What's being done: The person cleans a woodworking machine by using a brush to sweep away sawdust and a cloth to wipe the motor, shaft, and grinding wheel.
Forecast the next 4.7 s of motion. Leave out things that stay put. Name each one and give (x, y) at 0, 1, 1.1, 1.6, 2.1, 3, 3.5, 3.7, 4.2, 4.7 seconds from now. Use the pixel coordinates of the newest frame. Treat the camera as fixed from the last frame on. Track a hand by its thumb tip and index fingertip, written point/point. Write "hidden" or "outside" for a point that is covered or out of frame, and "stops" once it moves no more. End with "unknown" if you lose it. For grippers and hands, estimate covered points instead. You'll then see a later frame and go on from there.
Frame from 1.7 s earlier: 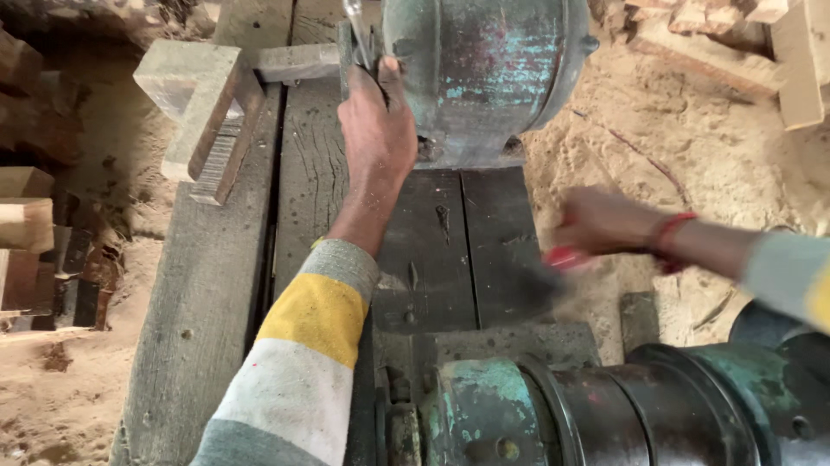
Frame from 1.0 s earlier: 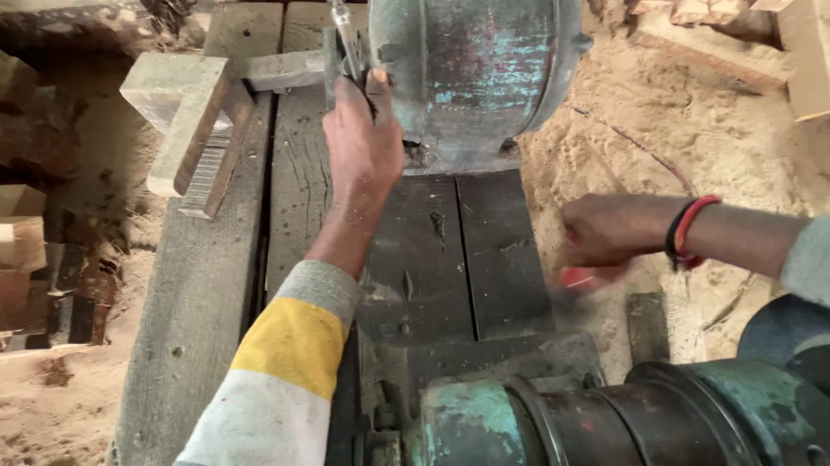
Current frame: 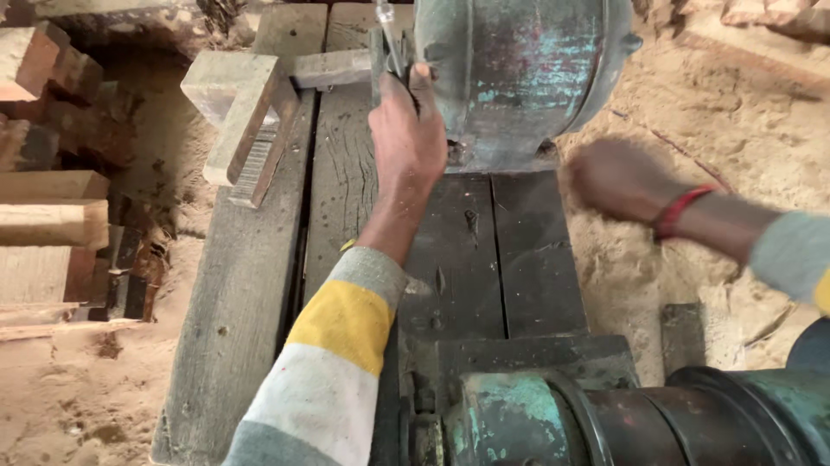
red-handled paintbrush: (603, 234) (500, 176) (548, 167) (569, 159) (596, 136) (603, 134) (469, 147) (463, 138) hidden hidden
steel wrenches: (393, 47) (399, 35) (405, 32) (413, 30) (414, 33) (409, 31) (394, 29) (398, 26) (391, 35) (396, 34)
left hand: (419, 66)/(422, 87) (426, 72)/(416, 91) (430, 70)/(420, 87) (440, 66)/(422, 87) (438, 78)/(427, 92) (435, 75)/(425, 92) (427, 68)/(417, 84) (433, 67)/(417, 89) (424, 71)/(412, 88) (430, 65)/(422, 85)
right hand: (573, 191)/(581, 201) (506, 189)/(527, 199) (560, 176)/(587, 191) (589, 157)/(613, 163) (625, 131)/(625, 140) (631, 121)/(638, 153) (465, 161)/(495, 168) (471, 150)/(491, 160) (447, 168)/(462, 168) (583, 167)/(607, 161)

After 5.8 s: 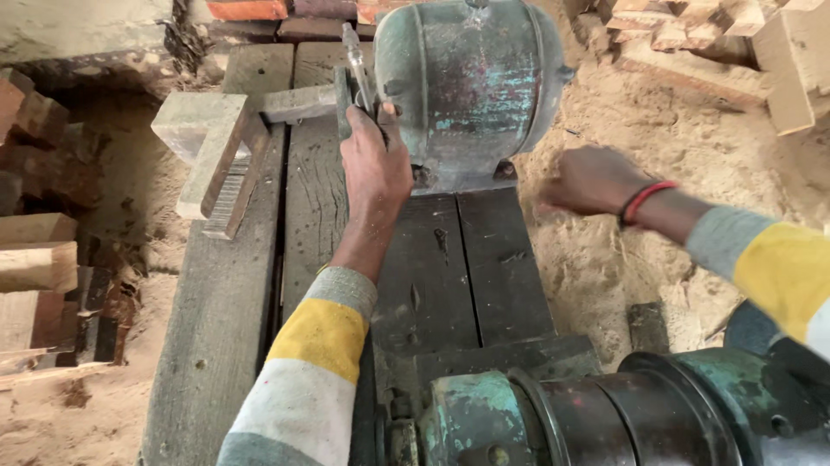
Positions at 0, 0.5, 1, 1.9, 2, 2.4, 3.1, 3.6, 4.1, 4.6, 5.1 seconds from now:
red-handled paintbrush: (545, 205) (529, 231) (539, 253) (489, 204) (485, 200) (507, 180) (504, 173) (502, 169) (520, 118) (499, 68) (660, 435)
steel wrenches: (361, 75) (364, 74) (367, 69) (382, 84) (406, 108) (439, 163) (454, 270) (447, 315) hidden hidden hidden
left hand: (388, 106)/(377, 120) (391, 107)/(378, 120) (392, 103)/(375, 115) (406, 117)/(382, 111) (417, 130)/(387, 117) (428, 181)/(402, 162) (434, 284)/(439, 247) (425, 186)/(435, 173) (353, 420)/(287, 416) (389, 433)/(318, 443) outside
right hand: (541, 191)/(567, 202) (519, 227)/(540, 242) (542, 241)/(562, 252) (537, 176)/(573, 189) (508, 194)/(541, 208) (532, 158)/(547, 188) (529, 154)/(538, 169) (518, 161)/(536, 169) (519, 110)/(547, 134) (542, 79)/(556, 99) outside

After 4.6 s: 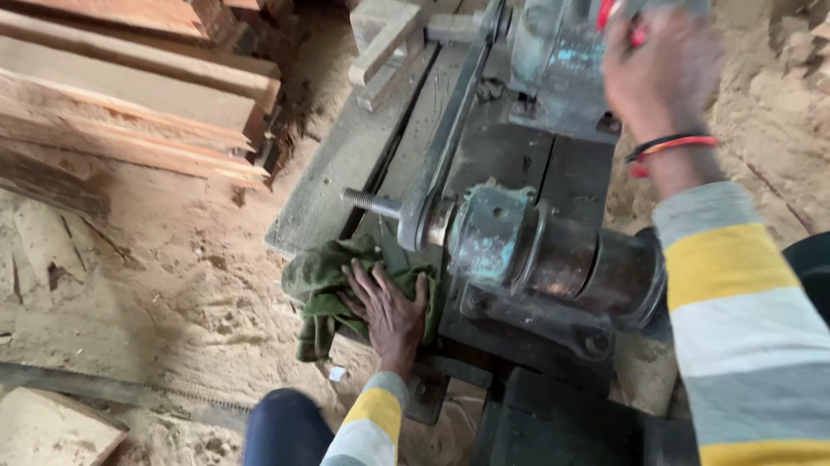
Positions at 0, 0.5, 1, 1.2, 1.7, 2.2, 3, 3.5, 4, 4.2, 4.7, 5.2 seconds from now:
red-handled paintbrush: (610, 16) hidden outside outside hidden outside outside stops
green cloth: (353, 287) (342, 296) (340, 424) (351, 390) (411, 403) (451, 439) (454, 367) (443, 371) (547, 433) (646, 457) outside outside
flat metal files: hidden (384, 269) (384, 269) (384, 269) (384, 269) (384, 269) (384, 269) (384, 269) (384, 269) (384, 269) (372, 236) (364, 248)
left hand: (423, 276)/(374, 262) (369, 284)/(351, 275) (344, 415)/(371, 370) outside/(366, 418) (390, 378)/(406, 346) (393, 420)/(444, 370) (464, 331)/(440, 326) (428, 359)/(443, 331) (406, 408)/(447, 380) (381, 315)/(378, 302) (402, 271)/(364, 251) (365, 261)/(366, 260)
right hand: (632, 17)/(640, 39) (634, 342)/(590, 329) (357, 398)/(348, 367) (419, 327)/(409, 306) outside/(458, 449) outside (482, 424)/(477, 386) (441, 396)/(456, 362) (547, 428)/(580, 398) outside/(681, 452) (447, 401)/(455, 385) (434, 304)/(439, 296)

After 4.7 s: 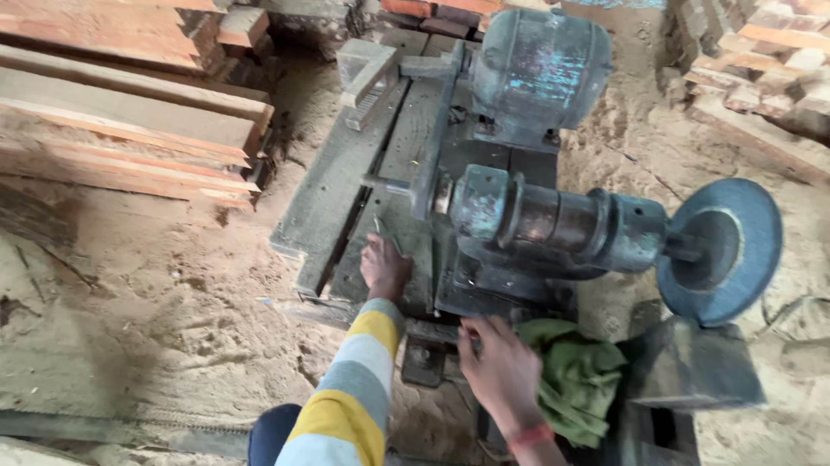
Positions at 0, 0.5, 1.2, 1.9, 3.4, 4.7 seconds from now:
red-handled paintbrush: (584, 463) (584, 463) (584, 463) (584, 463) (564, 388) outside
green cloth: (573, 375) (573, 375) (573, 375) (575, 369) outside outside
flat metal files: (383, 230) (372, 236) (377, 267) (403, 311) (433, 391) (470, 383)
left hand: (409, 259)/(376, 244) (380, 248)/(380, 250) (383, 278)/(379, 280) (406, 291)/(405, 290) (442, 329)/(442, 322) (479, 311)/(476, 301)
right hand: (467, 334)/(470, 327) (438, 285)/(442, 278) (430, 285)/(420, 300) (534, 358)/(586, 309) (543, 358)/(571, 349) (551, 357)/(530, 328)

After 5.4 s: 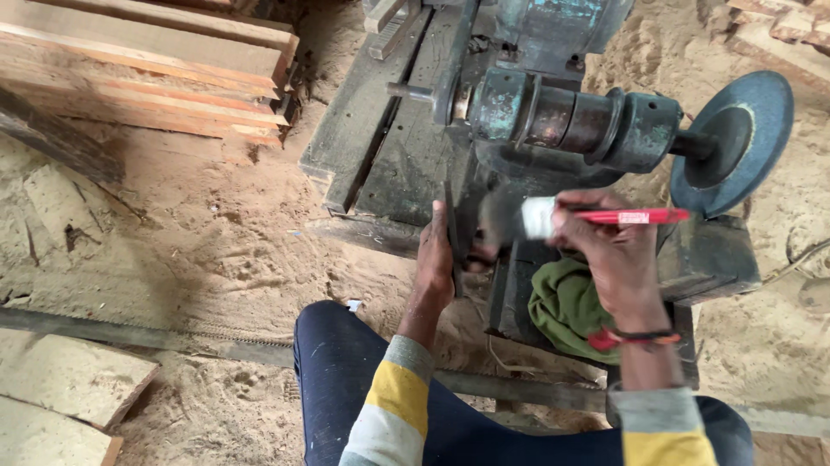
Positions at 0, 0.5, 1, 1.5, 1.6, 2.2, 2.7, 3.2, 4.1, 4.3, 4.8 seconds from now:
red-handled paintbrush: (568, 217) (554, 186) (600, 180) (582, 209) (536, 232) (579, 172) (593, 191) (630, 206) (582, 197) (610, 197) (586, 192)
flat metal files: (453, 233) (462, 228) (474, 240) (484, 250) (487, 240) (486, 228) (490, 223) (496, 206) (519, 210) (518, 201) (523, 201)
left hand: (435, 204)/(472, 214) (470, 213)/(488, 226) (478, 230)/(484, 220) (478, 217)/(518, 239) (468, 215)/(514, 236) (502, 237)/(494, 218) (504, 233)/(483, 213) (494, 223)/(491, 202) (519, 232)/(506, 208) stops
right hand: (561, 218)/(563, 199) (545, 184)/(544, 178) (594, 179)/(598, 170) (577, 218)/(582, 204) (526, 247)/(529, 243) (569, 171)/(566, 168) (582, 191)/(586, 190) (644, 191)/(644, 184) (552, 192)/(551, 170) (575, 186)/(563, 196) (550, 176)/(553, 204)

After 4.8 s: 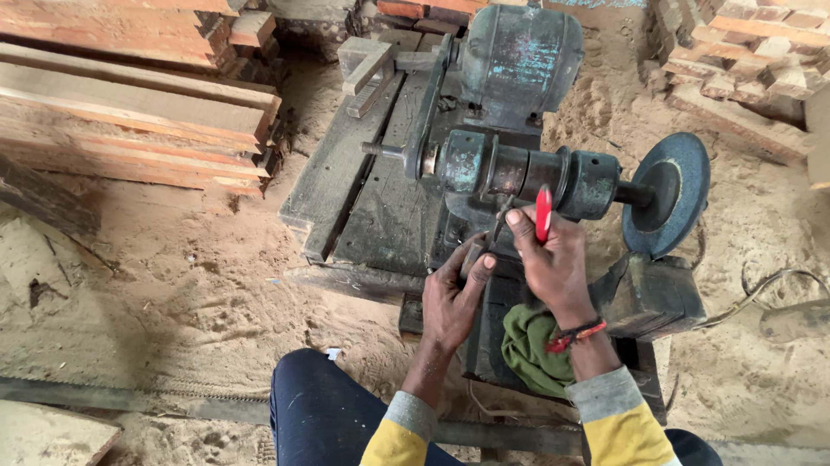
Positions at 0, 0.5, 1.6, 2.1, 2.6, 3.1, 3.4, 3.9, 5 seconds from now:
red-handled paintbrush: (542, 227) (525, 228) (543, 236) (548, 223) (565, 254) (539, 256) (521, 238) (538, 241) (565, 214)
flat metal files: (490, 236) (478, 247) (490, 267) (487, 270) (487, 270) (458, 287) (455, 290) (453, 256) (456, 278)
left hand: (491, 260)/(478, 238) (482, 257)/(490, 270) (477, 257)/(483, 282) (493, 276)/(493, 276) (476, 264)/(486, 280) (458, 263)/(463, 253) (457, 266)/(467, 254) (462, 268)/(459, 237) (447, 262)/(453, 296)
right hand: (511, 213)/(516, 237) (488, 225)/(501, 248) (517, 221)/(506, 233) (530, 217)/(531, 252) (571, 209)/(553, 225) (555, 223)/(545, 232) (529, 218)/(523, 205) (521, 237)/(515, 231) (556, 192)/(551, 186)

